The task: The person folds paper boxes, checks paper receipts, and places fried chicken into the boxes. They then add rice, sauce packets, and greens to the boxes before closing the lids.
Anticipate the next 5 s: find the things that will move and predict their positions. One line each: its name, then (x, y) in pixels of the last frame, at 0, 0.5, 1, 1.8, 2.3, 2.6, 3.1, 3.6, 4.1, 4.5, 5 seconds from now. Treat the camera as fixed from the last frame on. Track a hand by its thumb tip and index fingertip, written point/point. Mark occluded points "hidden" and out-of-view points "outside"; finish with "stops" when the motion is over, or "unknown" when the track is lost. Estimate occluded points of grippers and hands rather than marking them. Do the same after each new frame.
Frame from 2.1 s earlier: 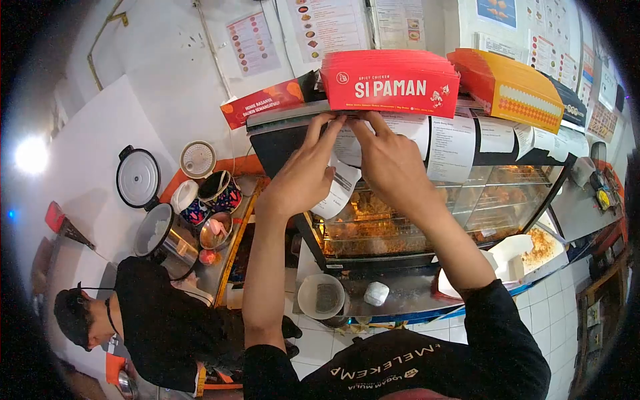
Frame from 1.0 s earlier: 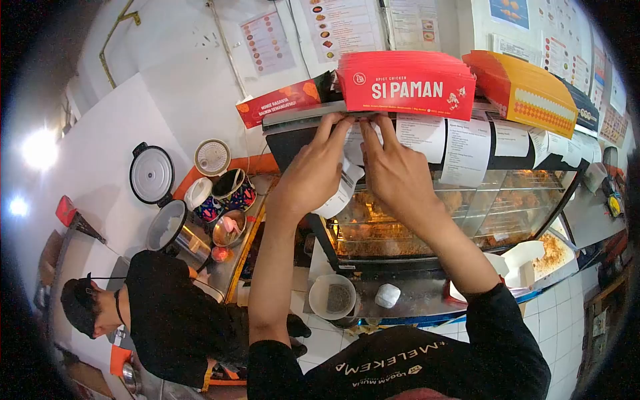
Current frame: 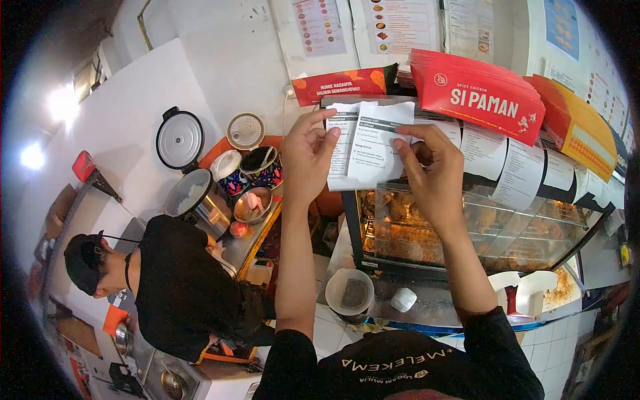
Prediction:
white paper receipt: (380, 142) (367, 146) (368, 137) (382, 133) (391, 138) stops
white paper receipt: (341, 145) (330, 146) (341, 137) (354, 136) (388, 137) (390, 135) (378, 136) (361, 138) (356, 138) (349, 136) (349, 136)
left hand: (338, 131)/(336, 116) (324, 129)/(329, 114) (329, 135)/(338, 113) (344, 142)/(351, 112) (367, 148)/(376, 115) (373, 147)/(385, 114) (369, 145)/(375, 108) (354, 145)/(363, 113) (350, 151)/(357, 115) (333, 237)/(336, 212) (399, 284)/(406, 274)
right hand: (399, 146)/(402, 136) (387, 136)/(383, 121) (384, 142)/(393, 124) (406, 148)/(411, 137) (455, 178)/(457, 162) (440, 161)/(443, 140) (434, 151)/(435, 123) (409, 147)/(406, 126) (407, 143)/(404, 123) (474, 221)/(476, 190) (527, 165)/(532, 144)

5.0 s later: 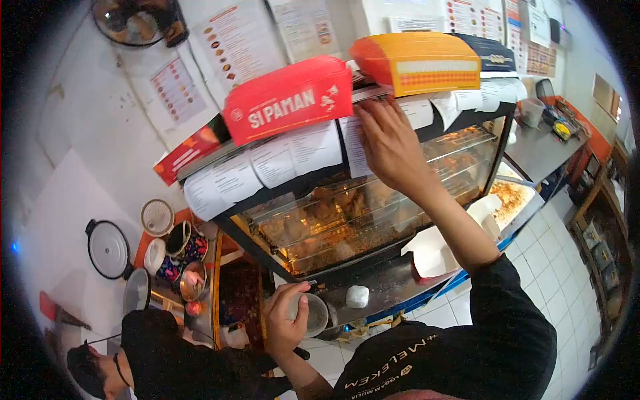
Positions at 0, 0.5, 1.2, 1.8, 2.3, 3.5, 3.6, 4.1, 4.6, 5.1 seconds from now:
wrapped white rice portion: (357, 296) (357, 296) (357, 296) (357, 296) (357, 296) (360, 292) (360, 291) (385, 280) (487, 224) (476, 235)
left hand: (305, 294)/(306, 283) (345, 151)/(321, 121) (425, 149)/(411, 132) (439, 130)/(429, 96) (426, 131)/(417, 102) (384, 263)/(362, 256) (372, 295)/(341, 283) (400, 281)/(373, 275) (478, 259)/(455, 249) (478, 249)/(466, 243)
right hand: (367, 130)/(360, 109) (403, 144)/(394, 115) (525, 116)/(524, 105) (475, 107)/(468, 91) (476, 110)/(468, 91) (504, 195)/(498, 190) (498, 218)/(491, 215) (477, 247)/(466, 242) (482, 222)/(476, 223) (489, 232)/(479, 226)

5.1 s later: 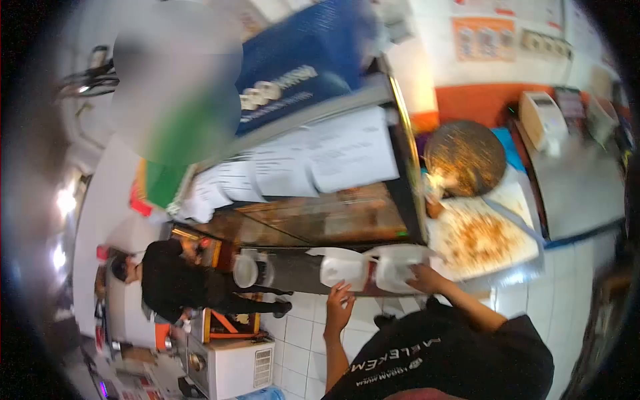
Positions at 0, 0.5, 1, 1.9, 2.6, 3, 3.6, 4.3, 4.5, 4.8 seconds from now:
yellow and green paper box: hidden hidden (162, 131) (80, 133) (262, 351) (253, 338) (253, 343) (262, 325) (253, 321) (252, 323)
left hand: (356, 299)/(348, 286) (112, 166)/(116, 146) (156, 129)/(168, 135) (67, 182)/(64, 170) (271, 355)/(269, 350) (251, 344)/(248, 333) (238, 333)/(232, 322) (245, 328)/(248, 315) (245, 319)/(250, 310) (246, 316)/(254, 310)
right hand: (406, 284)/(407, 267) (432, 280)/(433, 273) (454, 292)/(460, 281) (440, 305)/(445, 288) (274, 345)/(280, 346) (254, 324)/(255, 310) (256, 351)/(245, 332) (270, 307)/(277, 300) (261, 338)/(258, 323) (264, 341)/(256, 328)

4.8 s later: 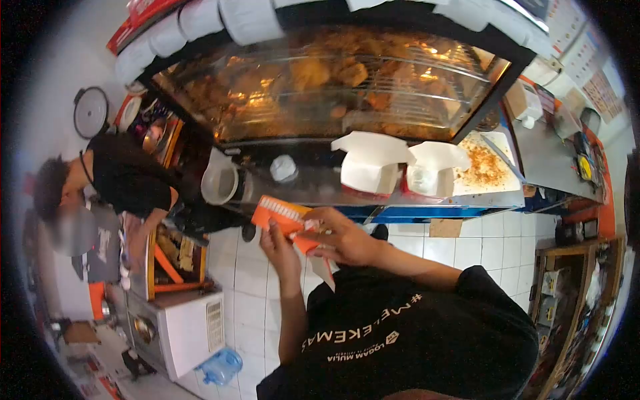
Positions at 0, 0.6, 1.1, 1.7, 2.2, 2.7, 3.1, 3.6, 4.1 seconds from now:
yellow and green paper box: (290, 228) (287, 202) (330, 182) (279, 170) stops
wrapped white rice portion: (284, 168) (282, 166) (281, 164) (246, 222) (371, 171) (360, 175) stops
left hand: (269, 222)/(277, 214) (296, 246)/(299, 241) (280, 174)/(276, 157) (261, 223)/(238, 218) (352, 190)/(344, 175) (342, 217)/(338, 212) (396, 216)/(388, 215) (498, 155)/(500, 148) (499, 195)/(501, 191)
right hand: (313, 255)/(301, 233) (326, 223)/(342, 193) (362, 206)/(367, 201) (301, 195)/(315, 190) (358, 178)/(369, 178) (439, 186)/(426, 183) (456, 111)/(456, 110) (514, 162)/(517, 161) (496, 172)/(490, 156)

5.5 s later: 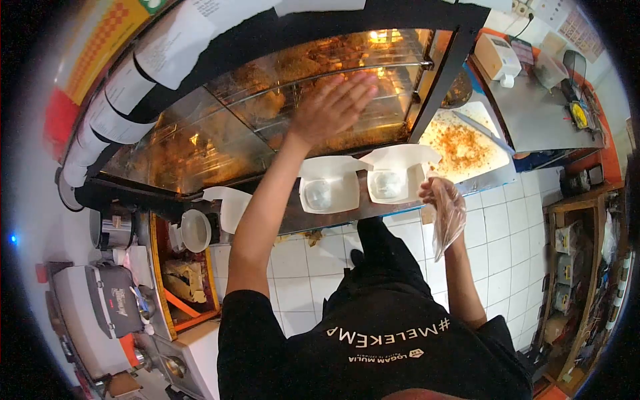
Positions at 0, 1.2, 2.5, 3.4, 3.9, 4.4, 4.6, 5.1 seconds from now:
fried chicken piece: hidden (342, 78) (346, 195) stops
fried chicken piece: hidden hidden hidden (354, 93) (414, 175) (412, 178) (408, 182) (408, 182)
sliding glass door: (325, 105) (225, 139) stops
left hand: (353, 108)/(374, 88) (313, 278)/(297, 259) (319, 289)/(306, 273) (310, 289)/(298, 275) (309, 286)/(297, 271) (310, 289)/(299, 277) (283, 262)/(274, 253) (336, 267)/(332, 257)
right hand: (436, 181)/(428, 180) (332, 98)/(320, 78) (317, 121)/(320, 96) (325, 110)/(322, 93) (410, 194)/(405, 184) (385, 201)/(382, 192) (360, 200)/(359, 190) (358, 242)/(352, 228)

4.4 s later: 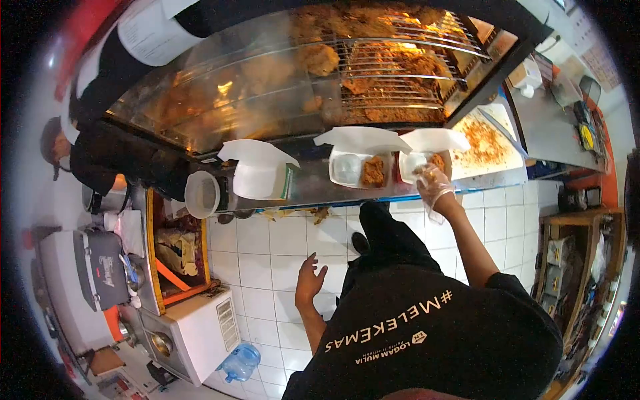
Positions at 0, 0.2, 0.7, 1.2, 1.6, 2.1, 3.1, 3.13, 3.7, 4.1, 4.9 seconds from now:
red takeaway box with white inside: (360, 160) (360, 160) (360, 160) (360, 160) (360, 160) (360, 160) (359, 161) (358, 161) (359, 168) (403, 195) (553, 140)
red takeaway box with white inside: (424, 157) (424, 157) (424, 157) (424, 157) (424, 157) (424, 157) (424, 157) (424, 157) (421, 159) (470, 181) (578, 171)
wrapped white rice portion: (413, 166) (413, 166) (413, 166) (413, 166) (413, 166) (413, 166) (413, 166) (413, 166) (414, 167) (462, 182) (575, 169)
wrapped white rice portion: (346, 168) (346, 168) (346, 168) (346, 168) (346, 168) (346, 168) (347, 170) (346, 169) (349, 176) (385, 203) (548, 144)
fried chicken piece: (373, 171) (373, 171) (373, 171) (373, 171) (373, 171) (373, 171) (373, 174) (373, 173) (376, 173) (414, 201) (554, 146)
fried chicken piece: (435, 164) (430, 167) (430, 167) (430, 167) (430, 167) (430, 167) (430, 167) (430, 167) (427, 167) (459, 178) (571, 178)
white paper receipt: hidden hidden (553, 17) (553, 17) (553, 17) (553, 17) (550, 29) (548, 45) (443, 199) (480, 212) (578, 198)
left hand: (326, 266)/(314, 252) (302, 234)/(292, 223) (359, 243)/(355, 233) (321, 168)/(301, 160) (387, 221)/(379, 190) (331, 251)/(323, 235) (341, 167)/(321, 159) (341, 166)/(322, 159) (334, 164)/(328, 166) (371, 205)/(361, 206) (545, 136)/(542, 133)
right hand: (418, 180)/(416, 171) (399, 174)/(398, 165) (388, 218)/(382, 204) (335, 227)/(332, 196) (405, 206)/(399, 196) (459, 96)/(454, 101) (567, 55)/(571, 49) (565, 65)/(568, 55) (443, 177)/(444, 180) (486, 192)/(488, 190) (582, 188)/(579, 193)

